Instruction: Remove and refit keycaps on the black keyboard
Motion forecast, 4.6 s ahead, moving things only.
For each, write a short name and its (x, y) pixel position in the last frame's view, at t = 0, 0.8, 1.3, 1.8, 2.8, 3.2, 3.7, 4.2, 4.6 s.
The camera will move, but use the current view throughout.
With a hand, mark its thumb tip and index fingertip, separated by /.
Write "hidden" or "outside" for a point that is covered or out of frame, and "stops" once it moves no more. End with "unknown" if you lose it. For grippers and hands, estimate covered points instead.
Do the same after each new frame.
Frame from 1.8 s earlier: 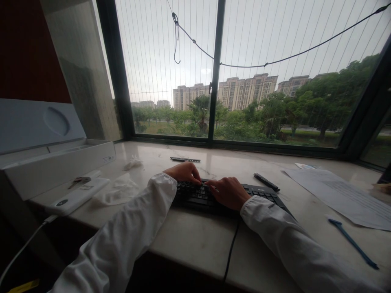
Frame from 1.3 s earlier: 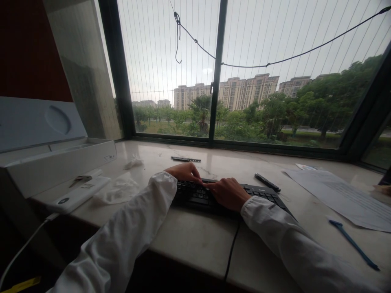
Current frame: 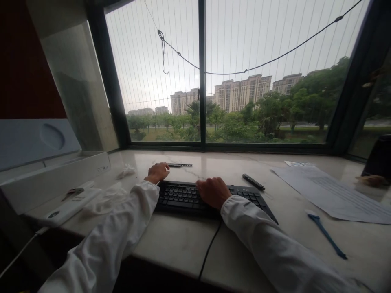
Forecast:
small black keycap: hidden hidden (183, 160) (184, 173) (184, 187) stops
left hand: (169, 172)/(169, 170) (182, 167)/(182, 168) (184, 159)/(183, 159) (184, 174)/(184, 172) (184, 189)/(187, 186) stops

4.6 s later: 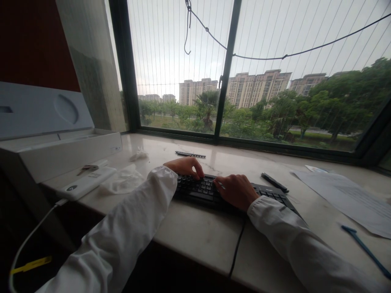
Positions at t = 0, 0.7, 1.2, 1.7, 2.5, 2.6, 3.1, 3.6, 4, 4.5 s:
left hand: (199, 180)/(204, 177) (201, 180)/(203, 177) (202, 180)/(204, 176) (202, 180)/(204, 177) (202, 178)/(205, 176) (202, 177)/(204, 176) (203, 179)/(202, 176) (204, 179)/(200, 175) (202, 181)/(199, 176) (192, 166)/(190, 163)
right hand: (216, 182)/(219, 185) (216, 182)/(219, 185) (216, 181)/(218, 184) (216, 181)/(219, 184) (216, 181)/(219, 186) (215, 181)/(217, 183) (210, 185)/(204, 180) (209, 185)/(204, 182) (208, 184)/(205, 182) (220, 173)/(223, 178)

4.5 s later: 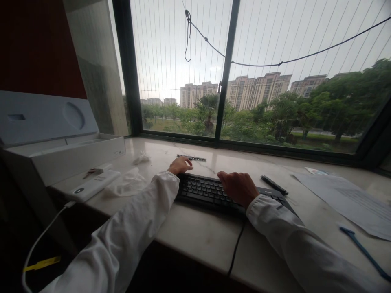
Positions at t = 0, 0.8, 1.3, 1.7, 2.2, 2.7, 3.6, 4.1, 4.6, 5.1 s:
small black keycap: hidden hidden hidden hidden (198, 151) (199, 164) (197, 180) stops
left hand: (194, 169)/(191, 166) (187, 162)/(185, 159) (193, 159)/(192, 160) (192, 159)/(192, 160) (198, 151)/(197, 150) (199, 166)/(202, 162) (194, 182)/(199, 178) stops
right hand: (220, 176)/(223, 181) (227, 180)/(228, 184) (225, 183)/(225, 185) (223, 182)/(223, 186) (223, 181)/(225, 186) (218, 181)/(221, 187) (212, 186)/(214, 187) (211, 186)/(214, 187) (212, 186)/(215, 189) (212, 185)/(216, 190)

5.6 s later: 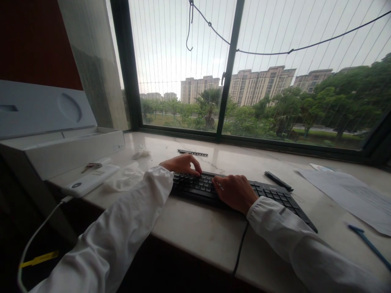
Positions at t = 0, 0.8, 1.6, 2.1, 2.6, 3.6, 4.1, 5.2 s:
left hand: (199, 176)/(202, 174) (198, 175)/(203, 178) (202, 187)/(203, 187) (199, 174)/(201, 174) (198, 174)/(204, 171) (195, 177)/(202, 177) (193, 175)/(201, 176) (186, 152)/(188, 151)
right hand: (215, 181)/(218, 186) (215, 181)/(219, 186) (215, 180)/(219, 186) (216, 180)/(219, 186) (216, 181)/(219, 186) (217, 181)/(219, 186) (216, 182)/(218, 185) (229, 175)/(230, 179)

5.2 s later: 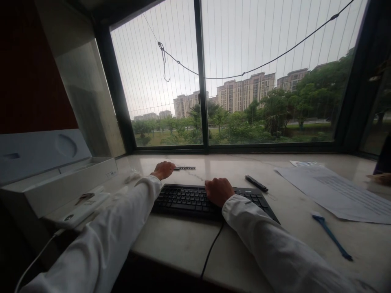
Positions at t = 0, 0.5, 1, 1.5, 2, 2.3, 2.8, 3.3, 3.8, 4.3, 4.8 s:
small black keycap: hidden hidden hidden (181, 166) (194, 172) (198, 179) (198, 178) (198, 179) (182, 183) (180, 188) (179, 189)
left hand: (172, 169)/(175, 168) (179, 169)/(178, 171) (179, 169)/(178, 170) (181, 167)/(181, 167) (193, 172)/(193, 171) (196, 180)/(196, 178) (196, 181)/(198, 179) (197, 184)/(198, 176) (182, 186)/(185, 182) (179, 190)/(182, 186) (179, 191)/(182, 188)
right hand: (207, 185)/(210, 189) (206, 186)/(209, 190) (206, 188)/(207, 190) (206, 187)/(208, 190) (201, 184)/(205, 183) (197, 183)/(202, 182) (200, 181)/(203, 180) (200, 183)/(202, 180) (199, 184)/(201, 182) stops

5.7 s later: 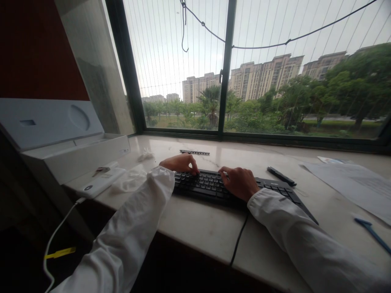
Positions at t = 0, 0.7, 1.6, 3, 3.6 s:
left hand: (197, 175)/(200, 173) (198, 175)/(195, 169) (197, 177)/(191, 168) (195, 160)/(187, 158) (190, 153)/(189, 151)

